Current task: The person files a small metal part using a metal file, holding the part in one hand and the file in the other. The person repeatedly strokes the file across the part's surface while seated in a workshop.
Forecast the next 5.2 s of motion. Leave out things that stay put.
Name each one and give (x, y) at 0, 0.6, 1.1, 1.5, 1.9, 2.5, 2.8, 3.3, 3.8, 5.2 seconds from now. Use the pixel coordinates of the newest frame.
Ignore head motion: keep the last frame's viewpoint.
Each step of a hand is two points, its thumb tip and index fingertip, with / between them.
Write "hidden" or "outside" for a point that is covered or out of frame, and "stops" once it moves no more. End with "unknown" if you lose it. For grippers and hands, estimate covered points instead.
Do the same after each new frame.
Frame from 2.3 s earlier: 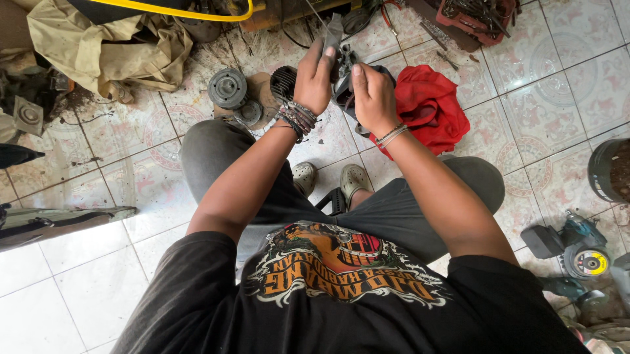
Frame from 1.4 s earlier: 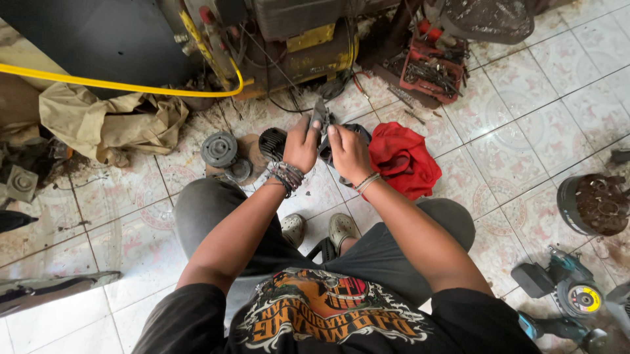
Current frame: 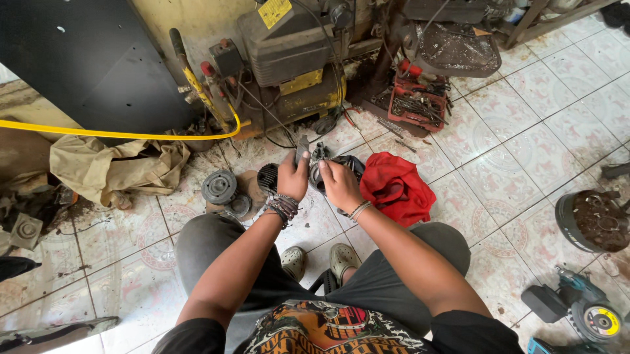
flat gray metal file: (301, 151) (305, 155) (280, 159) (277, 159) (307, 155) (287, 141) (286, 140) (288, 143) (289, 144) (295, 146)
small gray cast metal part: (319, 165) (320, 164) (320, 161) (320, 162) (321, 166) (309, 171) stops
left hand: (307, 153)/(304, 162) (316, 167)/(302, 165) (314, 177)/(310, 168) (315, 176)/(310, 168) (311, 162)/(301, 155) (290, 146)/(291, 154) (285, 144)/(291, 152) (289, 147)/(292, 157) (292, 148)/(293, 149) (298, 154)/(294, 159)

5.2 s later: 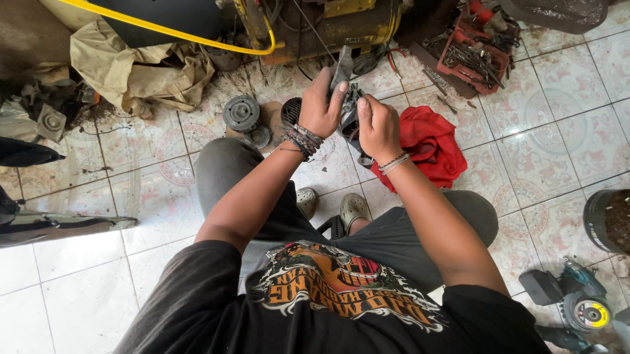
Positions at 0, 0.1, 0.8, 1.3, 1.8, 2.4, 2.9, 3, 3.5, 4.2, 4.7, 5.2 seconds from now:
flat gray metal file: (342, 74) (331, 66) (337, 69) (324, 61) (344, 71) (339, 71) (342, 71) (353, 83) (352, 82) (354, 85) (337, 71) (335, 67)
left hand: (344, 84)/(337, 89) (334, 74)/(331, 82) (339, 79)/(338, 84) (326, 68)/(328, 79) (348, 80)/(347, 82) (341, 78)/(341, 85) (344, 79)/(343, 78) (354, 91)/(351, 88) (353, 93)/(350, 82) (356, 94)/(353, 92) (340, 79)/(338, 86) (338, 74)/(340, 79)

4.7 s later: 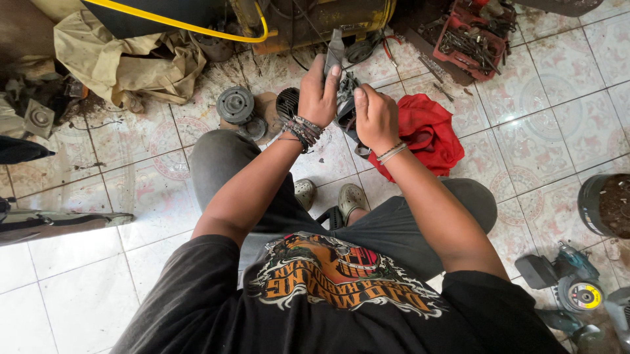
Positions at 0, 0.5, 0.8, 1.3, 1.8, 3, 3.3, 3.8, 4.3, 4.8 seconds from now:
flat gray metal file: (333, 58) (331, 53) (327, 51) (343, 58) (342, 61) (334, 103) (328, 99) (330, 98) (320, 88) (313, 83)
left hand: (336, 66)/(334, 74) (334, 61)/(336, 66) (329, 58)/(330, 67) (345, 68)/(342, 74) (344, 71)/(338, 76) (337, 105)/(330, 102) (330, 103)/(322, 96) (328, 101)/(323, 96) (321, 95)/(320, 106) (311, 89)/(314, 98)
right hand: (358, 90)/(361, 103) (360, 88)/(364, 102) (358, 89)/(363, 103) (360, 84)/(364, 101) (357, 83)/(359, 98) (340, 110)/(339, 130) (339, 110)/(337, 127) (341, 113)/(339, 129) (340, 115)/(342, 129) (340, 114)/(346, 128)

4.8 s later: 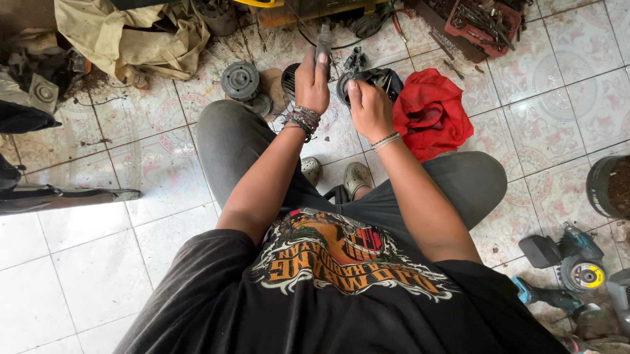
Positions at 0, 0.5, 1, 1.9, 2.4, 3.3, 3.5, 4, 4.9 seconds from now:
flat gray metal file: (323, 49) (336, 59) (342, 63) (342, 62) (337, 57) (335, 61) (342, 62) (326, 49) (326, 49)
left hand: (321, 55)/(323, 65) (336, 65)/(334, 75) (342, 70)/(339, 78) (341, 69)/(341, 65) (334, 63)/(337, 65) (336, 62)/(336, 69) (340, 66)/(340, 65) (321, 51)/(328, 53) (323, 53)/(330, 52)

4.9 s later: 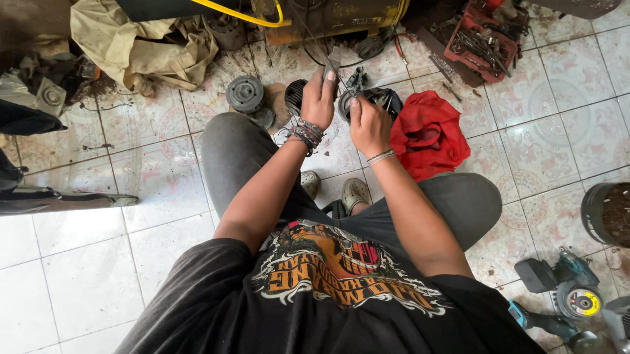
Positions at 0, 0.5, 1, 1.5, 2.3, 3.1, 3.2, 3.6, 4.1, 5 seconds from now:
flat gray metal file: (331, 69) (337, 77) (345, 81) (337, 75) (337, 73) (342, 77) (348, 83) (346, 81) (351, 85) (341, 77)
left hand: (328, 73)/(334, 72) (338, 77)/(341, 82) (343, 83)/(343, 89) (337, 79)/(337, 90) (336, 78)/(336, 87) (343, 83)/(341, 91) (349, 89)/(347, 88) (347, 86)/(345, 84) (353, 91)/(345, 95) (341, 82)/(342, 85)

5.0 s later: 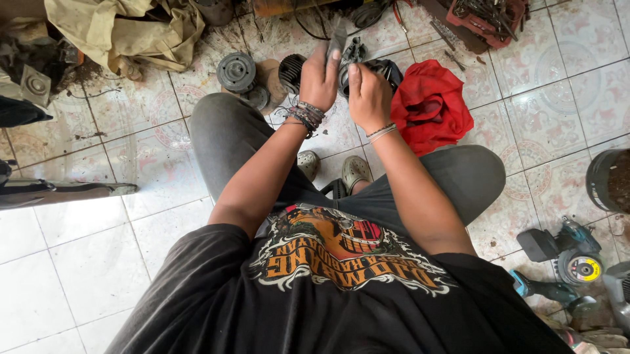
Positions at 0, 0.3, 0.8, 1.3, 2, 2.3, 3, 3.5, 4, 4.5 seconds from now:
flat gray metal file: (336, 45) (336, 43) (324, 33) (338, 42) (348, 53) (343, 46) (333, 39) (345, 52) (345, 57) (331, 44)
left hand: (336, 51)/(338, 55) (337, 48)/(333, 58) (325, 39)/(329, 37) (340, 48)/(339, 54) (348, 59)/(343, 67) (344, 52)/(342, 57) (333, 45)/(333, 50) (346, 59)/(340, 67) (344, 64)/(342, 63) (328, 48)/(333, 48)

